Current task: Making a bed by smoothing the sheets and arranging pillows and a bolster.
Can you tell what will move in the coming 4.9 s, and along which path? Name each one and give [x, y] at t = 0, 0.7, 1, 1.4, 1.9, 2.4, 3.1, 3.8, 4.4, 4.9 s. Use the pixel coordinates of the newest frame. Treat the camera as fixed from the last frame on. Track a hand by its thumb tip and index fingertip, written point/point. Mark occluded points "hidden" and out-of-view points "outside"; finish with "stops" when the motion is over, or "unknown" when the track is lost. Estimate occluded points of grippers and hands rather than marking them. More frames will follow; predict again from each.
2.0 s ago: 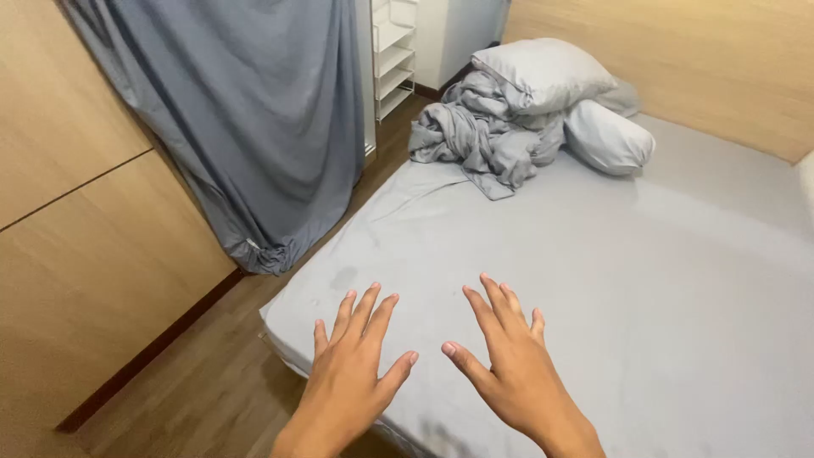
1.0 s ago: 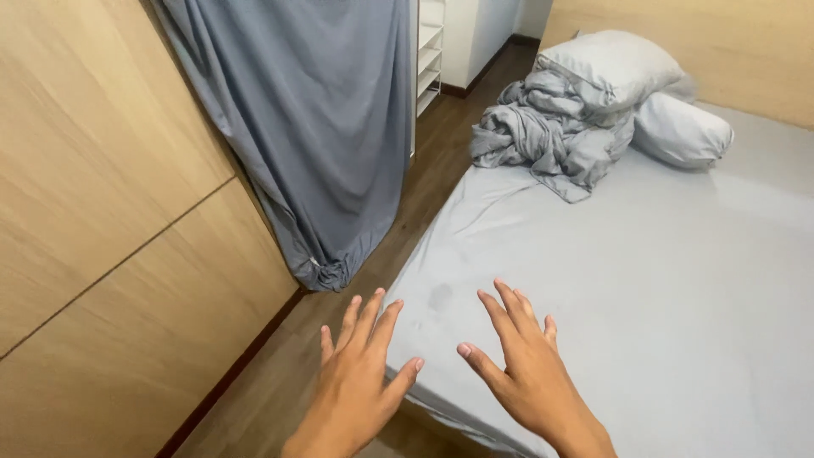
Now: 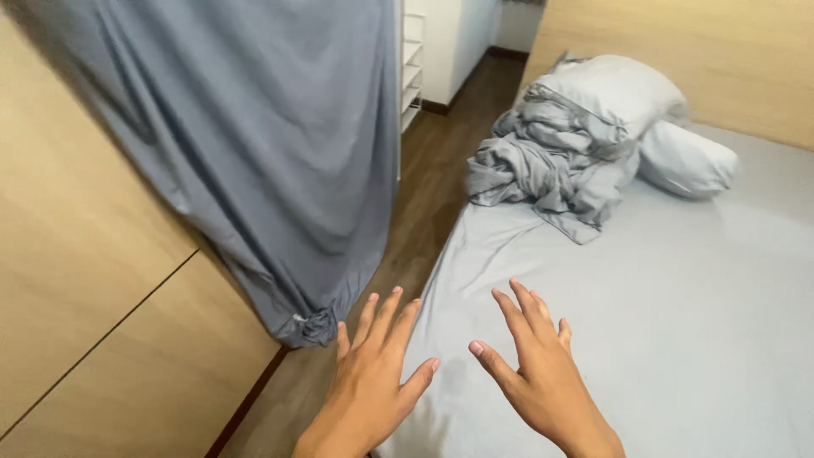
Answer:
light grey pillow: [610, 94] [610, 94] [610, 94] [610, 94] [610, 94] [610, 94] [610, 94] [610, 94] [610, 94] [588, 103]
left hand: [433, 365]/[414, 300] [334, 299]/[341, 241] [311, 260]/[323, 211] [353, 222]/[367, 180] [424, 162]/[435, 132] [442, 137]/[458, 112] [470, 98]/[486, 81] [530, 77]/[545, 64] [558, 79]/[576, 71] [585, 95]/[600, 92]
right hand: [476, 347]/[494, 292] [380, 304]/[423, 264] [360, 277]/[404, 244] [397, 237]/[437, 213] [454, 171]/[490, 154] [462, 146]/[496, 137] [491, 116]/[523, 111] [547, 90]/[576, 87] [569, 86]/[597, 85] [594, 110]/[618, 116]

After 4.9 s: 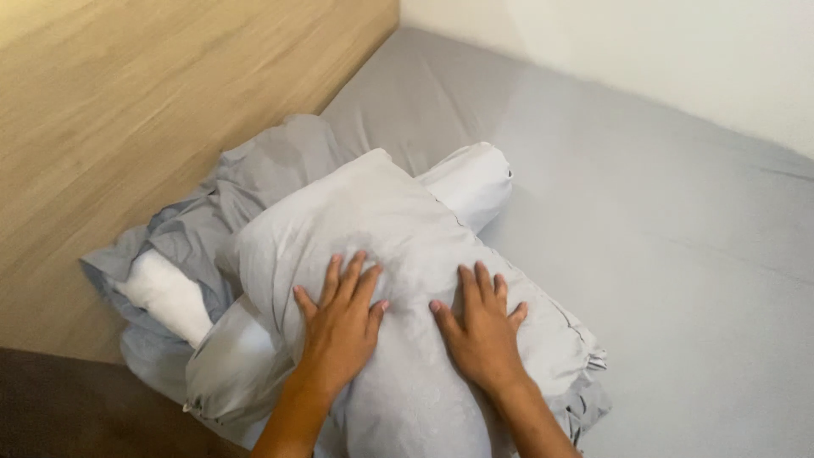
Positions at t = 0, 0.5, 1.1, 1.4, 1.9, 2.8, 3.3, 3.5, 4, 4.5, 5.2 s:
light grey pillow: [404, 305] [410, 301] [468, 344] [448, 347] [456, 358] outside outside outside stops
left hand: [385, 305]/[378, 266] [384, 290]/[391, 257] [430, 363]/[414, 354] [421, 352]/[410, 314] [431, 344]/[428, 347] outside outside outside outside [598, 448]/[576, 375] [364, 318]/[345, 287]
right hand: [435, 306]/[464, 267] [478, 316]/[477, 289] [525, 300]/[521, 286] [480, 353]/[506, 294] [527, 347]/[526, 343] outside outside outside outside [661, 445]/[680, 399] [425, 279]/[422, 246]

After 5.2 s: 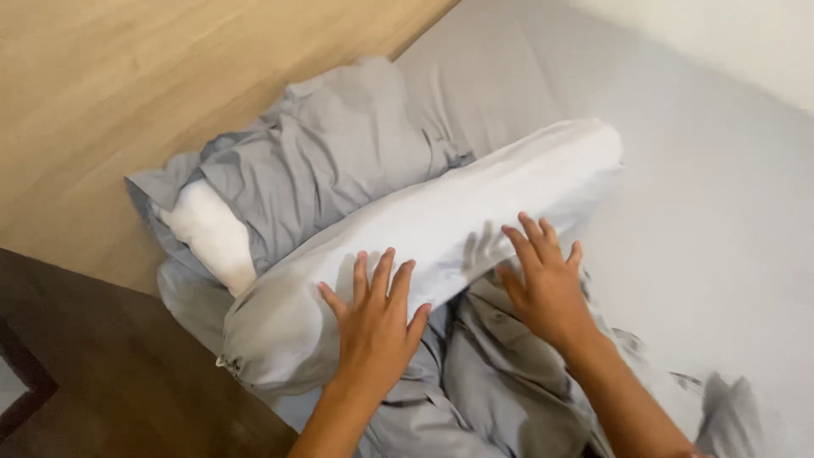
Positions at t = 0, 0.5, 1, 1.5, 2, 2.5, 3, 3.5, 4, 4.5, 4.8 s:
light grey bolster: [426, 242] [416, 231] [452, 227] [758, 365] outside outside outside outside outside outside outside
left hand: [425, 307]/[408, 265] [389, 279]/[385, 262] [400, 272]/[410, 256] [631, 331]/[672, 331] outside outside outside outside outside outside outside
right hand: [502, 271]/[507, 230] [497, 233]/[478, 216] [580, 247]/[552, 226] outside outside outside outside outside outside outside outside

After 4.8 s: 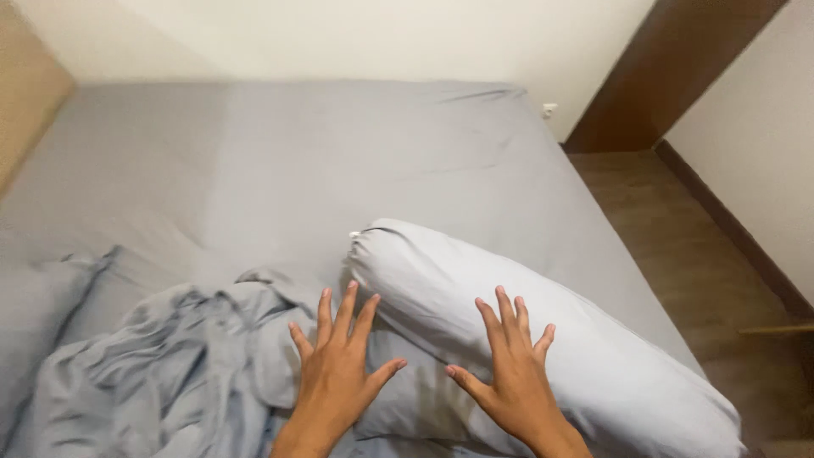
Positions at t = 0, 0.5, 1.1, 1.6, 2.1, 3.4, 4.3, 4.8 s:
grey pillow with white insert showing: [32, 318] [32, 318] [32, 318] [32, 318] [32, 318] outside outside outside
left hand: [402, 364]/[375, 293] [250, 416]/[211, 343] outside/[67, 407] outside outside outside outside outside
right hand: [447, 372]/[478, 298] [305, 403]/[330, 319] [182, 445]/[212, 358] outside/[146, 396] outside/[24, 420] outside outside outside

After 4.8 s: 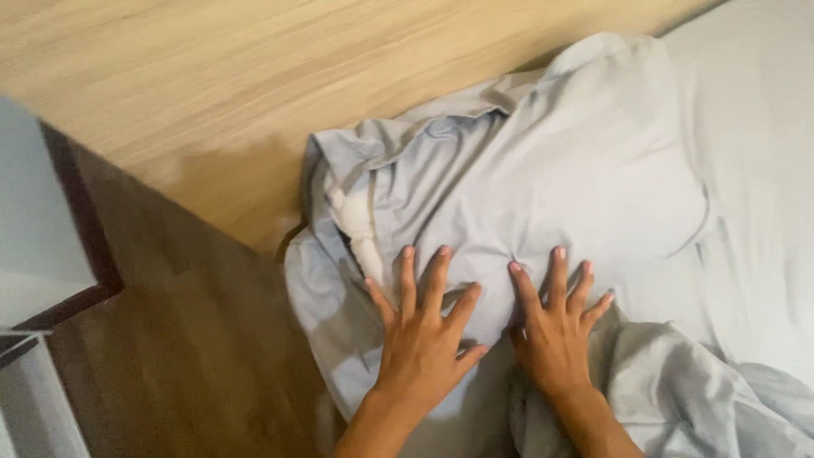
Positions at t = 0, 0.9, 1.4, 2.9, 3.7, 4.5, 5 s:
grey pillow with white insert showing: [521, 204] [505, 243] [480, 278] outside outside outside outside
left hand: [484, 349]/[477, 287] [401, 368]/[391, 337] [420, 317]/[417, 306] outside outside outside outside
right hand: [517, 329]/[515, 267] [452, 356]/[443, 313] [512, 316]/[513, 265] outside outside outside outside

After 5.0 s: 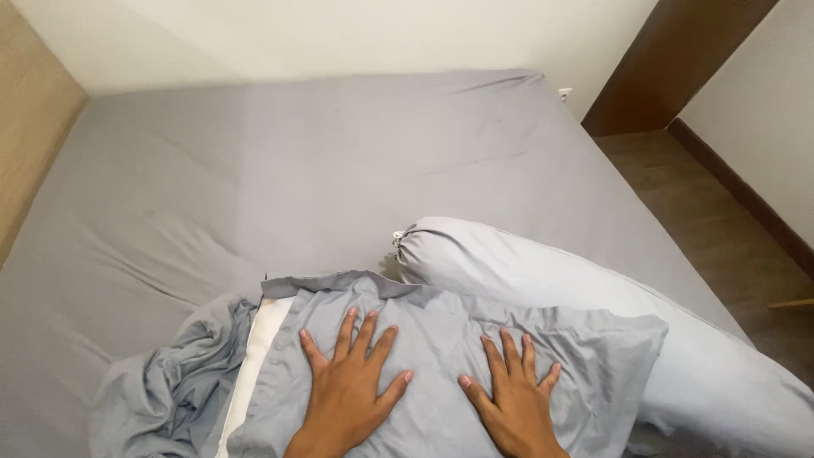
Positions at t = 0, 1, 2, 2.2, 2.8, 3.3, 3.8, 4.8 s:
light grey bolster: [610, 312] [610, 312] [612, 310] [611, 311] [616, 288] [456, 261] [314, 355] [311, 362]
grey pillow with white insert showing: [439, 388] [544, 373] stops
left hand: [406, 375]/[394, 326] [515, 318]/[516, 279] [574, 307]/[586, 289] [567, 299]/[575, 295] [563, 256]/[574, 249] [388, 245]/[397, 235] [254, 375]/[226, 326] [225, 373]/[219, 366]
right hand: [462, 381]/[486, 338] [591, 329]/[606, 300] [635, 365]/[649, 314] [660, 351]/[669, 333] [715, 288]/[710, 283] [562, 241]/[553, 240] [384, 311]/[386, 312] [346, 319]/[341, 306]

